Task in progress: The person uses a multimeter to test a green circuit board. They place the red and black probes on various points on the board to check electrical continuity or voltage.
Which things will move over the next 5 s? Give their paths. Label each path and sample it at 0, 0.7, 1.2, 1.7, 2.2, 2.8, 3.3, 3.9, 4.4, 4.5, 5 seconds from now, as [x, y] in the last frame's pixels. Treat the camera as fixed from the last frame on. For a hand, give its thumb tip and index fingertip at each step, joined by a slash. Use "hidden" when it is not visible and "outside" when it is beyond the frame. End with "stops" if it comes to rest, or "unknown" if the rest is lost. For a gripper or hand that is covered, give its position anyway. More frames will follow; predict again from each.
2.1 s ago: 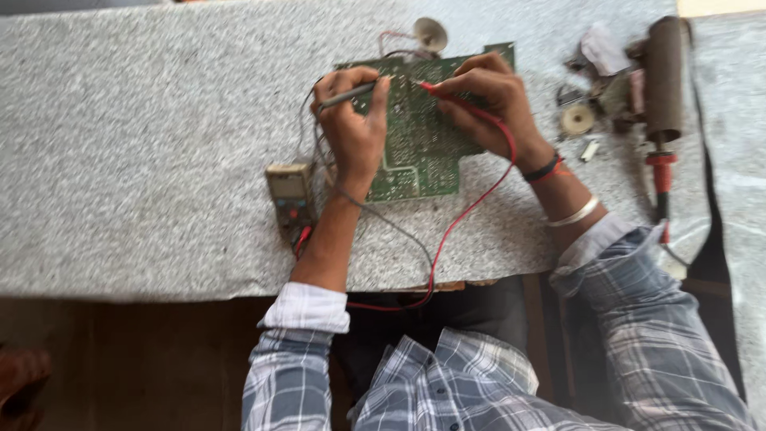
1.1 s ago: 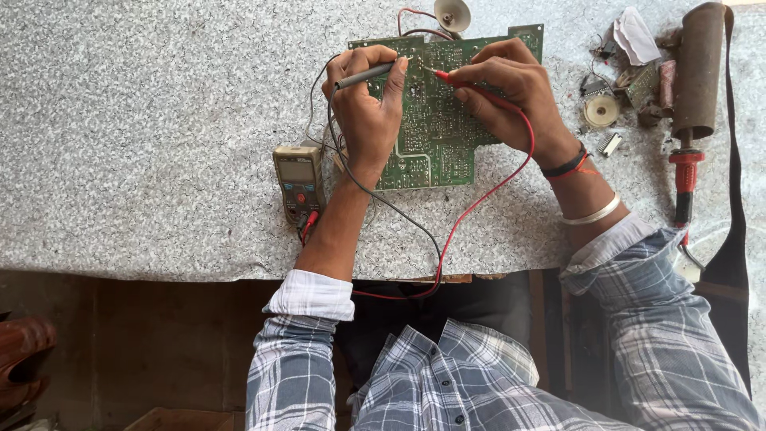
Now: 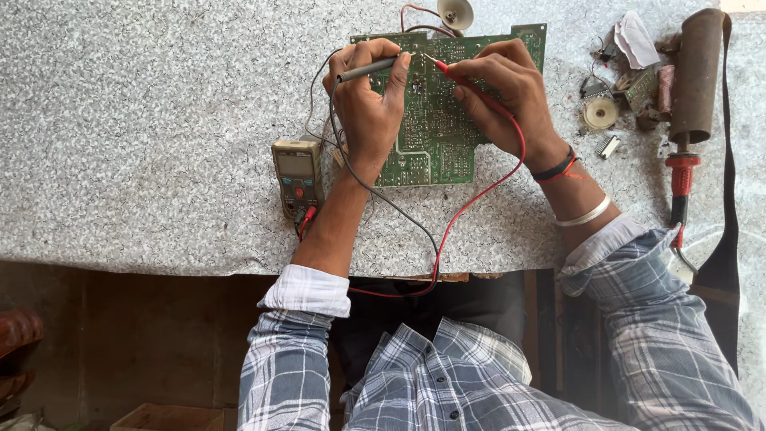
red multimeter probe: [460, 78] [461, 85] [464, 88] [460, 89] [467, 92] [464, 91] [459, 86] [457, 91] [493, 65] [482, 81] [475, 96]
right hand: [452, 91]/[452, 71] [456, 97]/[452, 79] [457, 99]/[452, 81] [453, 101]/[448, 82] [460, 99]/[458, 83] [460, 101]/[455, 85] [453, 101]/[450, 81] [453, 104]/[447, 80] [492, 70]/[475, 52] [483, 81]/[466, 68] [470, 98]/[458, 88]

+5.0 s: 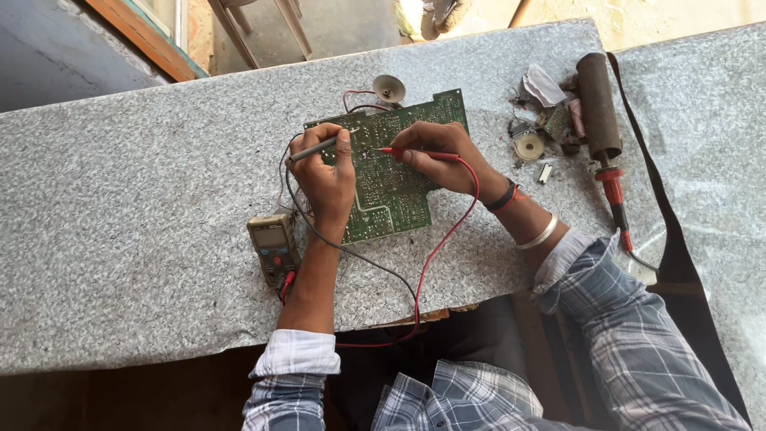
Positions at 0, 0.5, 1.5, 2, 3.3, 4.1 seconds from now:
red multimeter probe: [410, 153] [412, 154] [438, 110] [439, 123] [449, 112] [452, 117]
black multimeter probe: [316, 147] [313, 152] [316, 159] [322, 151] [314, 148] [370, 162]
left hand: [348, 131]/[341, 135] [346, 133]/[340, 138] [351, 141]/[346, 145] [353, 134]/[347, 140] [343, 132]/[338, 132] [399, 155]/[390, 137]
right hand: [406, 155]/[396, 149] [403, 158]/[393, 149] [430, 121]/[427, 85] [419, 121]/[420, 86] [444, 104]/[431, 98] [448, 109]/[430, 109]

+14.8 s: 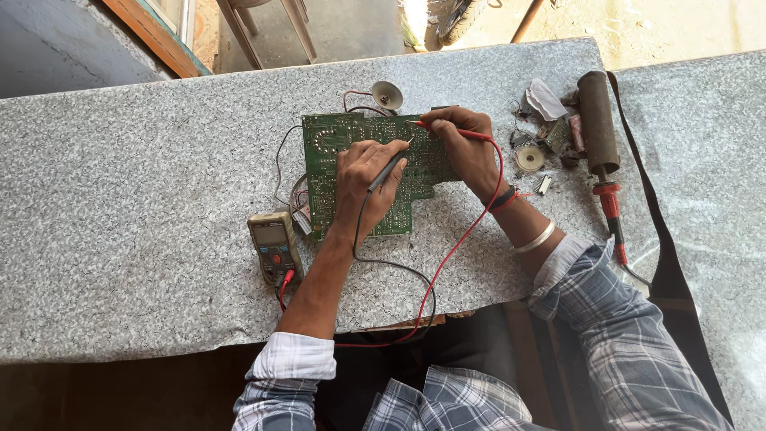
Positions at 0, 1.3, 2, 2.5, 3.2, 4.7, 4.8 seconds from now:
black multimeter probe: [387, 170] [386, 169] [371, 160] [370, 164] [372, 166] [366, 158] [368, 158]
left hand: [406, 161]/[405, 143] [407, 163]/[406, 142] [384, 149]/[382, 132] [385, 151]/[384, 134] [387, 151]/[384, 134] [385, 147]/[377, 125] [385, 147]/[378, 125]
right hand: [438, 123]/[423, 119] [438, 123]/[422, 120] [439, 122]/[428, 119] [452, 129]/[440, 135] [450, 127]/[435, 131] stops

